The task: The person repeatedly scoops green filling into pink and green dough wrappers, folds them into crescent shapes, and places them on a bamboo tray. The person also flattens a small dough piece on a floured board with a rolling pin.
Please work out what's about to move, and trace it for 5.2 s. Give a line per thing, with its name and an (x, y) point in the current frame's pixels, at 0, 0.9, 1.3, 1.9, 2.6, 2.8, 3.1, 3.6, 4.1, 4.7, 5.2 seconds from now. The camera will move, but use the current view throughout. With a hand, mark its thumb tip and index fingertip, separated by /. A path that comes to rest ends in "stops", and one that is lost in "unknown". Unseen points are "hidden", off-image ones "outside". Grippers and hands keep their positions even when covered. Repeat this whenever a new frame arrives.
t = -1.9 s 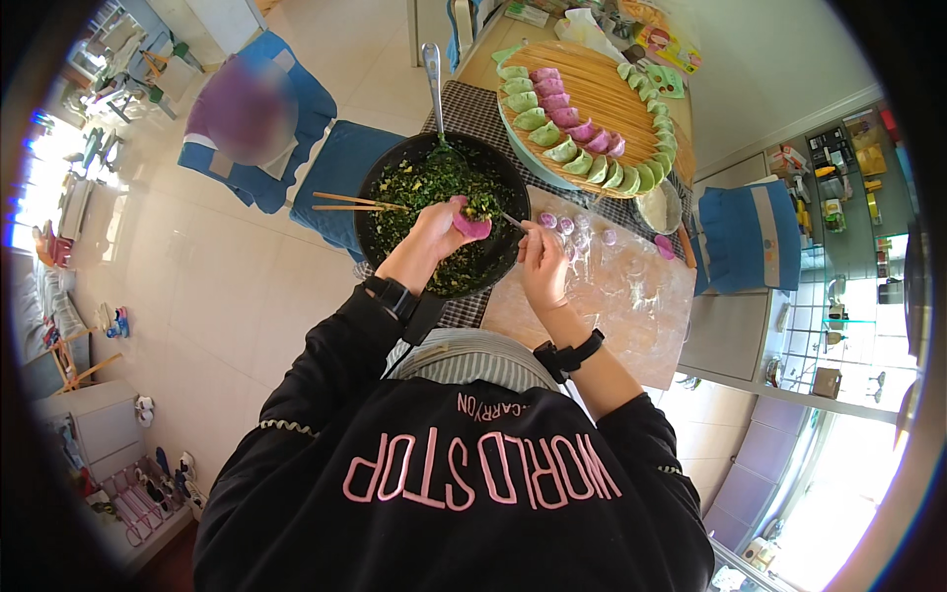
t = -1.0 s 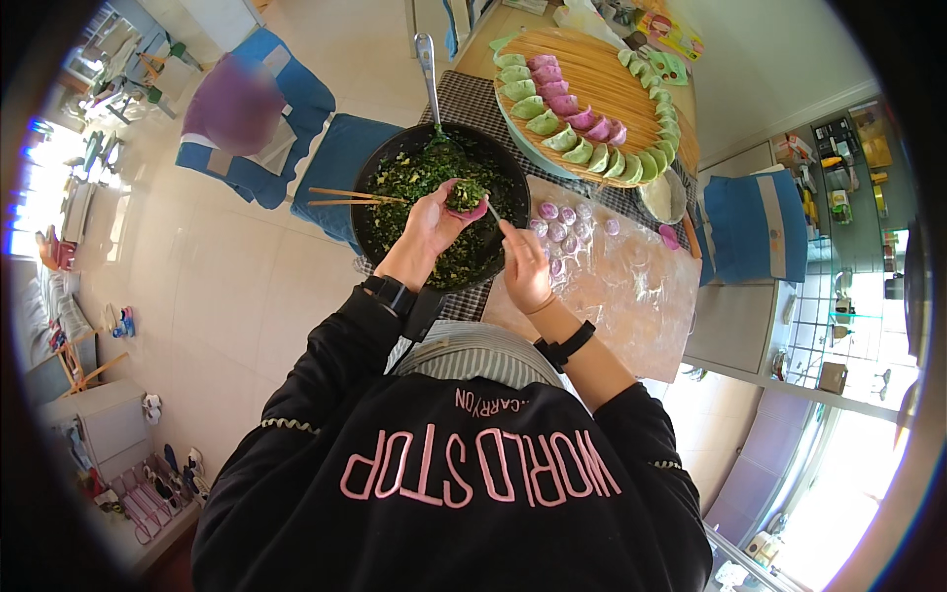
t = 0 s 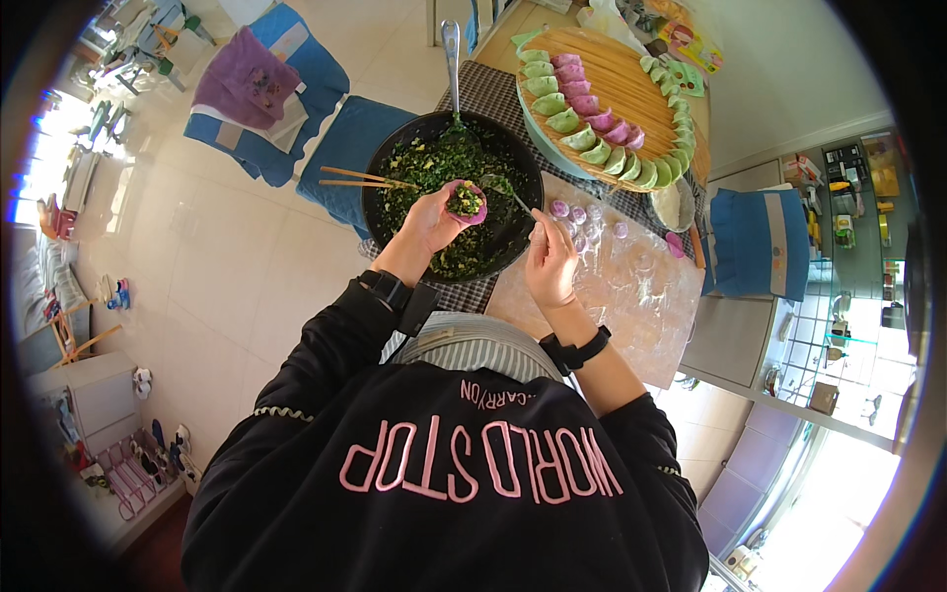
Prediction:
small metal spoon: (519, 201) (521, 201) (516, 211) (515, 212) (497, 217) (499, 217) (499, 215) (525, 203) (473, 258) (479, 266) (479, 266)
pink dumpling wrapper: (466, 203) (471, 209) (462, 198) (460, 194) (465, 193) (468, 193) (469, 192) (465, 190) (442, 176) (489, 198) (488, 202)
left hand: (449, 183)/(466, 179) (454, 189)/(472, 186) (444, 180)/(464, 176) (442, 177)/(461, 173) (446, 175)/(465, 173) (450, 173)/(468, 171) (449, 174)/(466, 172) (441, 170)/(460, 168) (433, 161)/(449, 157) (478, 172)/(502, 177) (497, 185)/(511, 179)
right hand: (539, 228)/(535, 212) (533, 223)/(531, 206) (534, 235)/(532, 219) (531, 238)/(530, 220) (520, 239)/(517, 222) (518, 237)/(513, 220) (517, 238)/(513, 221) (547, 235)/(541, 219) (486, 289)/(482, 264) (509, 220)/(506, 213) (504, 199)/(507, 192)

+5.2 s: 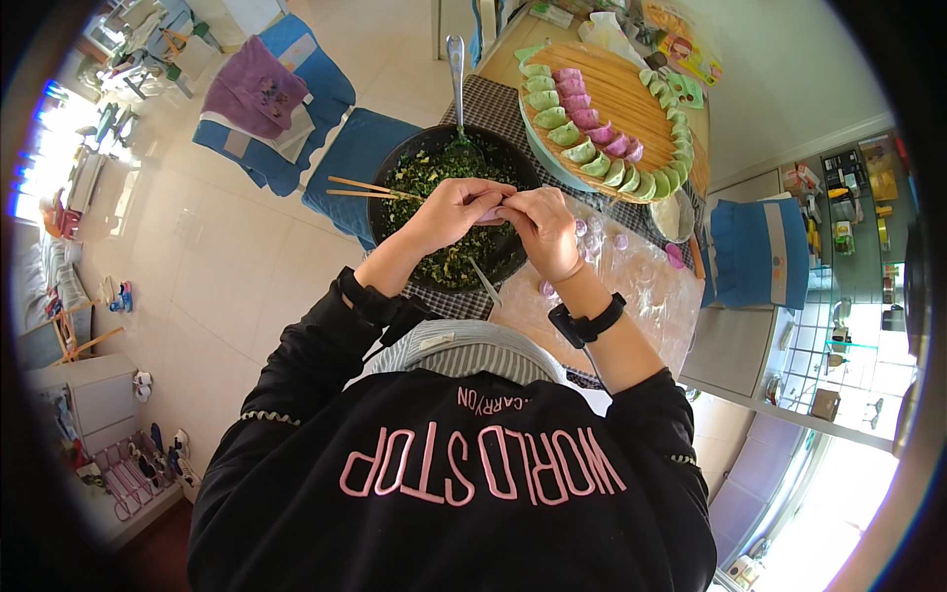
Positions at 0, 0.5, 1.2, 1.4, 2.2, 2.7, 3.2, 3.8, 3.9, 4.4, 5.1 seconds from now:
pink dumpling wrapper: (491, 213) (492, 205) (487, 213) (489, 211) (507, 201) (526, 223) (507, 216) (508, 206) (510, 207) (539, 222) (512, 223)
left hand: (500, 196)/(513, 191) (505, 218)/(511, 181) (499, 229)/(510, 167) (501, 226)/(508, 184) (500, 203)/(510, 184) (516, 219)/(528, 206) (519, 219)/(525, 204) (539, 206)/(550, 188) (541, 201)/(557, 196) (541, 249)/(524, 197) (539, 251)/(546, 184)
right hand: (506, 210)/(509, 203) (501, 201)/(513, 190) (496, 220)/(494, 206) (502, 217)/(498, 203) (512, 217)/(535, 195) (509, 215)/(508, 184) (525, 210)/(512, 185) (531, 201)/(500, 208) (532, 203)/(502, 211) (555, 205)/(519, 209) (533, 209)/(510, 207)

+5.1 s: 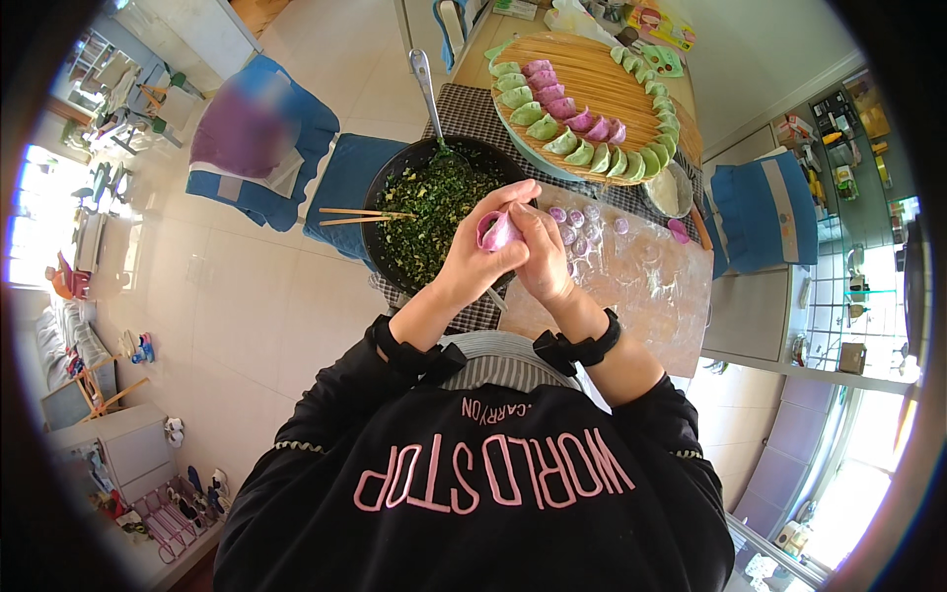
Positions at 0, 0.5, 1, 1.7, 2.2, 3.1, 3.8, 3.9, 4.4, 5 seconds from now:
pink dumpling wrapper: (497, 229) (515, 238) (517, 250) (512, 259) (517, 250) (531, 203) (538, 208) (544, 198) (549, 205) (593, 268)
left hand: (523, 254)/(526, 184) (530, 212)/(556, 216) (509, 210)/(544, 206) (504, 211)/(539, 216) (515, 204)/(546, 203) (538, 213)/(547, 193) (542, 220)/(544, 189) (537, 213)/(541, 186) (541, 211)/(560, 188) (561, 208)/(580, 234)
right hand: (516, 212)/(494, 213) (527, 214)/(502, 233) (520, 223)/(503, 243) (513, 227)/(501, 248) (517, 217)/(500, 230) (542, 214)/(536, 199) (531, 213)/(527, 196) (539, 206)/(533, 179) (554, 206)/(550, 165) (599, 278)/(598, 260)

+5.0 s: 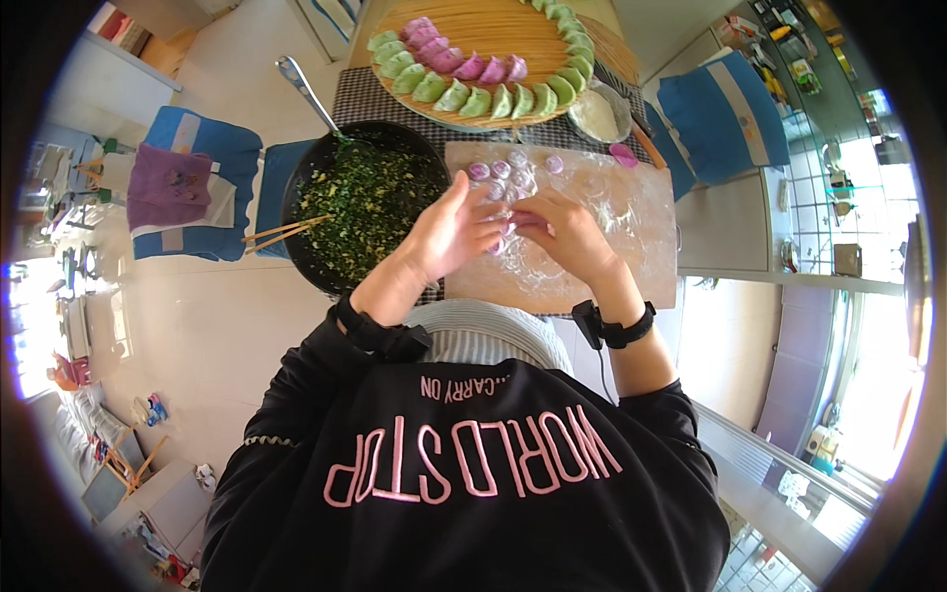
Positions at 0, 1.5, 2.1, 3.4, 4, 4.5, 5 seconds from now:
small metal spoon: (413, 273) (413, 273) (413, 273) (413, 273) (391, 246) (422, 239) (423, 235)
pink dumpling wrapper: (507, 225) (538, 65) stops
pink dumpling wrapper: (623, 154) (623, 154) (623, 154) (392, 239) (350, 235) (343, 240) (337, 231)
left hand: (459, 169)/(498, 188) (328, 242)/(348, 232) (326, 231)/(345, 220) (370, 216)/(383, 208) (307, 233)/(336, 217) (306, 239)/(328, 224) (307, 230)/(326, 217)
right hand: (529, 230)/(522, 212) (534, 60)/(540, 66) (638, 71)/(637, 80) (452, 252)/(422, 244) (430, 253)/(413, 244) (450, 223)/(444, 225) (455, 217)/(445, 220)

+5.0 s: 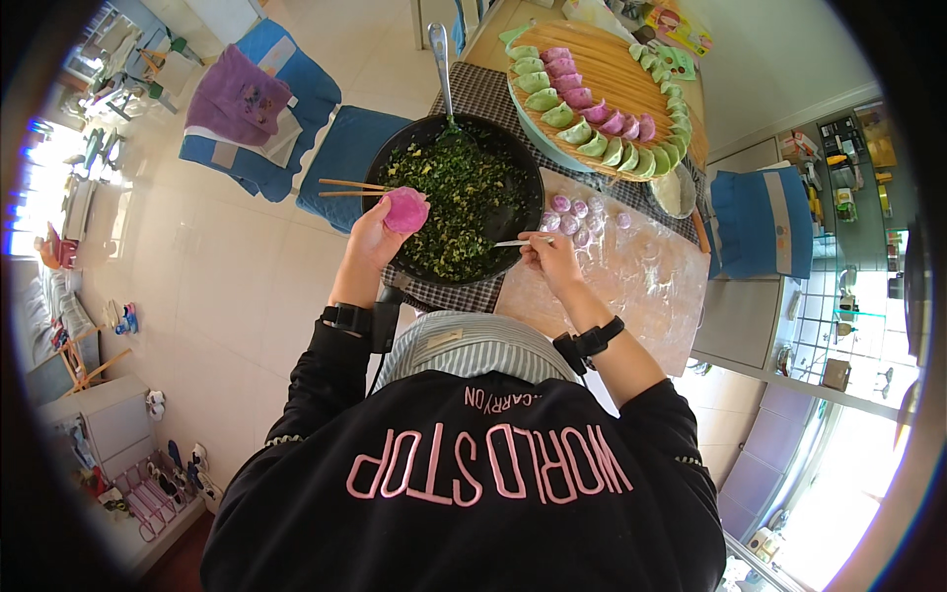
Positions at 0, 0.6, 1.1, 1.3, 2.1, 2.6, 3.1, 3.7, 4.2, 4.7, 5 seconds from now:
small metal spoon: (509, 243) (509, 211) (505, 222) (506, 225) (513, 219) (501, 208) (525, 235) (507, 211) (517, 207) (515, 206) (510, 201)
pink dumpling wrapper: (404, 210) (486, 191) (486, 193) (486, 193) (432, 202) (418, 203) (421, 206) (491, 180) (481, 198) (466, 201) (468, 200)
left hand: (386, 197)/(408, 192) (463, 171)/(488, 174) (467, 176)/(486, 177) (465, 178)/(487, 181) (414, 186)/(435, 186) (396, 188)/(418, 185) (400, 190)/(420, 189) (457, 158)/(485, 164) (459, 177)/(479, 181) (470, 213)/(476, 189) (451, 182)/(471, 183)
right hand: (530, 237)/(518, 236) (525, 243)/(517, 223) (524, 264)/(511, 237) (527, 266)/(511, 241) (527, 232)/(522, 221) (516, 213)/(511, 207) (550, 227)/(539, 229) (524, 251)/(516, 227) (540, 236)/(533, 218) (537, 235)/(531, 218) (532, 235)/(526, 215)

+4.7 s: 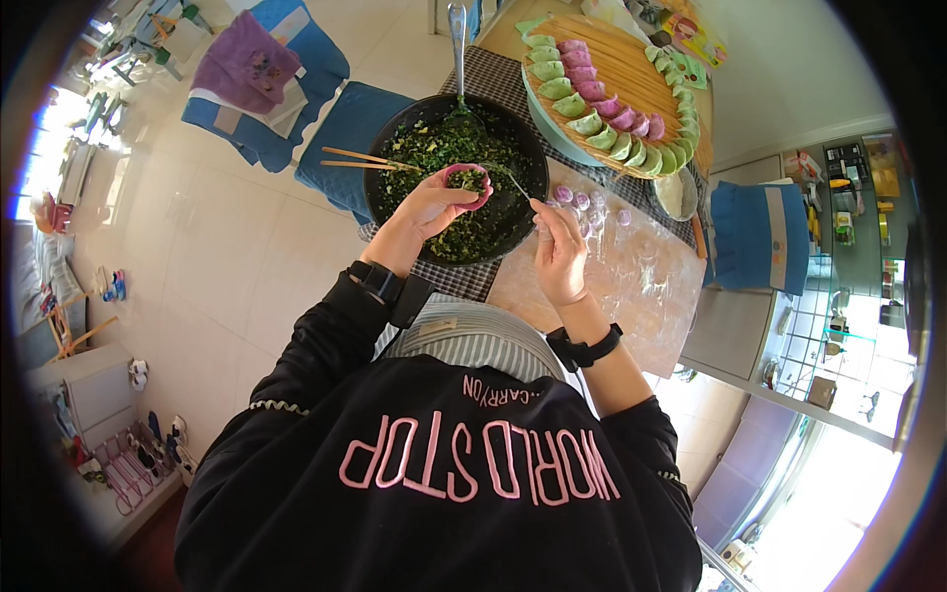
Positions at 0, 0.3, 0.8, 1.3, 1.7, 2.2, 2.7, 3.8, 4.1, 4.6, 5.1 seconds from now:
small metal spoon: (521, 188) (517, 182) (512, 183) (499, 212) (470, 243) (475, 253) stops
pink dumpling wrapper: (468, 185) (469, 183) (468, 180) (444, 168) (437, 166) (486, 191) (487, 190) (490, 177) (495, 179) (489, 176) (497, 167)
left hand: (473, 193)/(481, 170) (457, 161)/(477, 164) (451, 159)/(476, 160) (429, 146)/(450, 148) (442, 169)/(450, 151) (471, 158)/(505, 169) (495, 170)/(514, 169) (506, 197)/(518, 127) (505, 200)/(515, 126) (503, 195)/(506, 159) (497, 175)/(498, 150)
right hand: (540, 220)/(536, 202) (535, 219)/(532, 199) (537, 219)/(528, 200) (526, 252)/(512, 230) (496, 266)/(477, 250) (511, 216)/(505, 205) (502, 189)/(508, 182) (502, 178)/(508, 170) (497, 185)/(494, 163) (496, 181)/(500, 167) (513, 173)/(520, 165)

